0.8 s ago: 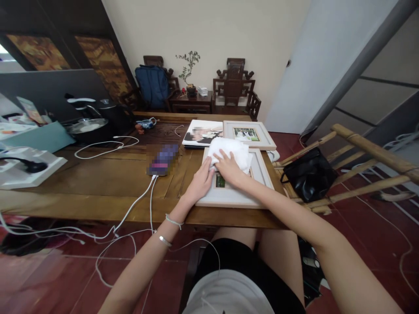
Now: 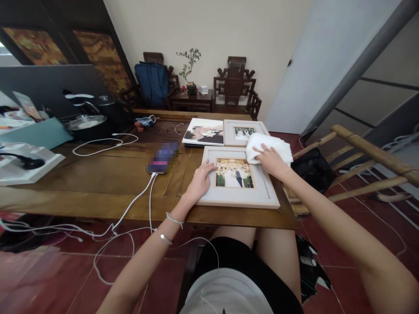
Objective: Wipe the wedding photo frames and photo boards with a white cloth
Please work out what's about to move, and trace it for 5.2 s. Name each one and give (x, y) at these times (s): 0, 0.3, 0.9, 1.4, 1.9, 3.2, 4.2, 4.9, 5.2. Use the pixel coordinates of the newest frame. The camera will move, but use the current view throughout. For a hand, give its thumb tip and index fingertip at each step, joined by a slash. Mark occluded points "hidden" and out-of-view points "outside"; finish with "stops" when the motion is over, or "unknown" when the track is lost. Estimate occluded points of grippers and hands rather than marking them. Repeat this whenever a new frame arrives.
white cloth: (268, 149) (280, 172) (273, 159) (274, 185) (247, 185) (259, 174) (254, 179) (248, 153) (248, 187)
left hand: (205, 175)/(219, 168) (206, 175)/(219, 168) (206, 176)/(219, 167) (206, 175)/(218, 163) (212, 171)/(219, 165) stops
right hand: (265, 158)/(255, 160) (277, 186)/(262, 187) (267, 170)/(258, 169) (275, 203)/(257, 204) (243, 200)/(231, 201) (255, 188)/(245, 187) (257, 195)/(240, 194) (247, 166)/(234, 163) (255, 206)/(231, 204)

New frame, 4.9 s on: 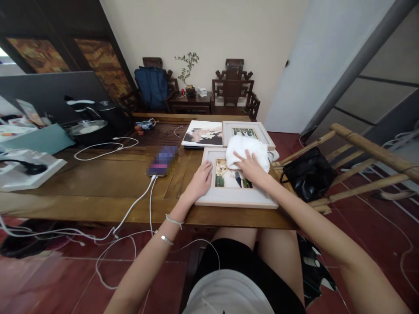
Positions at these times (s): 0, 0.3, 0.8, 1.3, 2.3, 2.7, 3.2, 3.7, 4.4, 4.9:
white cloth: (247, 154) (247, 188) (245, 148) (243, 189) (237, 188) (230, 155) (241, 148) (257, 150) (270, 149) (284, 179)
left hand: (212, 173)/(216, 165) (212, 173)/(215, 165) (212, 173)/(216, 165) (211, 173)/(216, 165) (211, 170)/(215, 164) (215, 170)/(213, 157) (206, 177)/(217, 167) stops
right hand: (247, 167)/(234, 164) (255, 206)/(231, 204) (245, 160)/(231, 157) (250, 209)/(226, 207) (242, 207)/(221, 206) (220, 172)/(213, 167) (234, 160)/(228, 159) (247, 161)/(243, 161) (259, 155)/(253, 155) (275, 191)/(267, 194)

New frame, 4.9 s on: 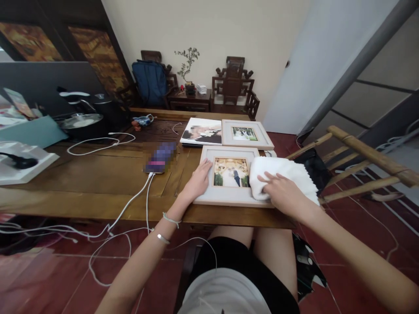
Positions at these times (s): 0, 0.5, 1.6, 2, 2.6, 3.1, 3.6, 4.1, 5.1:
white cloth: (282, 179) (273, 163) (283, 186) (228, 182) (227, 147) (227, 145) (260, 168) (250, 151) (248, 150)
left hand: (205, 176)/(215, 164) (204, 175)/(214, 163) (205, 173)/(213, 163) (207, 163)/(212, 158) (213, 171)/(215, 159) (204, 178)/(219, 169) (207, 172)/(216, 164) stops
right hand: (272, 190)/(264, 194) (271, 175)/(260, 176) (275, 201)/(263, 204) (225, 202)/(216, 202) (218, 160)/(213, 157) (222, 155)/(216, 156) (264, 184)/(251, 186) (248, 161)/(239, 161) (247, 164)/(236, 161)

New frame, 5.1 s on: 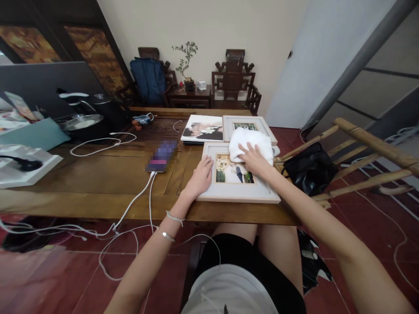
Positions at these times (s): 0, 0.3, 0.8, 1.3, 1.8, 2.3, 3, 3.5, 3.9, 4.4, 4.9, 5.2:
white cloth: (251, 146) (255, 177) (254, 146) (255, 176) (250, 145) (251, 184) (249, 161) (245, 163) (245, 155) (240, 173) (229, 152) (230, 174)
left hand: (211, 169)/(215, 161) (210, 169)/(215, 160) (206, 172)/(216, 161) (205, 171)/(216, 160) (205, 172)/(217, 161) (206, 170)/(214, 159) (210, 168)/(215, 159) (211, 168)/(214, 160) (211, 168)/(214, 160) (208, 169)/(215, 161) (212, 162)/(210, 149) (210, 162)/(211, 150)
right hand: (249, 161)/(238, 157) (259, 193)/(244, 194) (252, 162)/(240, 156) (259, 194)/(240, 192) (247, 161)/(236, 155) (253, 199)/(236, 197) (249, 174)/(234, 172) (248, 178)/(230, 174) (245, 169)/(229, 166) (242, 189)/(223, 186) (223, 168)/(212, 166) (228, 192)/(212, 193)

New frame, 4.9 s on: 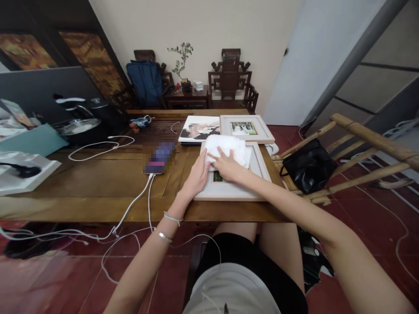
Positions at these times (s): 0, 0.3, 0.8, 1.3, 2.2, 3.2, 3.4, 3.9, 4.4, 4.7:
white cloth: (227, 152) (228, 173) (228, 141) (236, 142) (271, 154) (234, 178) (260, 178) (250, 178) (228, 160) (244, 131)
left hand: (209, 162)/(208, 149) (208, 162)/(208, 150) (208, 168)/(212, 158) (202, 172)/(216, 165) (204, 171)/(214, 163) (203, 171)/(213, 161) (204, 171)/(213, 162) (204, 171)/(213, 161) (209, 163)/(210, 155) (207, 169)/(213, 162)
right hand: (221, 168)/(211, 166) (226, 191)/(211, 193) (220, 152)/(213, 152) (231, 155)/(223, 154) (269, 166)/(257, 165) (228, 196)/(221, 198) (257, 194)/(246, 196) (248, 195)/(237, 198) (217, 173)/(212, 171) (242, 147)/(232, 147)

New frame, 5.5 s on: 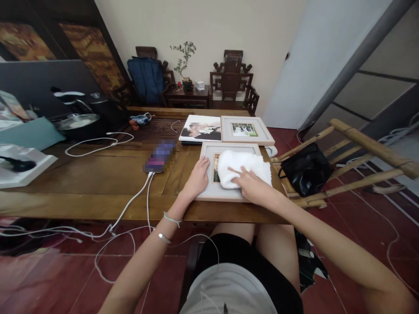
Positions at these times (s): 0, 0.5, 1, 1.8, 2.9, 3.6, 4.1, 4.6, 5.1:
white cloth: (244, 169) (244, 159) (243, 162) (244, 183) (240, 180) (239, 163) (229, 167) (238, 144) (277, 159)
left hand: (204, 172)/(213, 161) (204, 171)/(212, 161) (204, 172)/(212, 161) (204, 171)/(212, 161) (205, 172)/(213, 161) (205, 172)/(213, 161) (208, 162)/(210, 154) (206, 170)/(215, 164) (203, 172)/(213, 163)
right hand: (247, 186)/(230, 182) (245, 173)/(230, 171) (246, 177)/(230, 173) (248, 198)/(235, 201) (244, 197)/(229, 200) (237, 177)/(223, 176) (222, 184)/(214, 183) (227, 154)/(223, 153) (263, 168)/(259, 171)

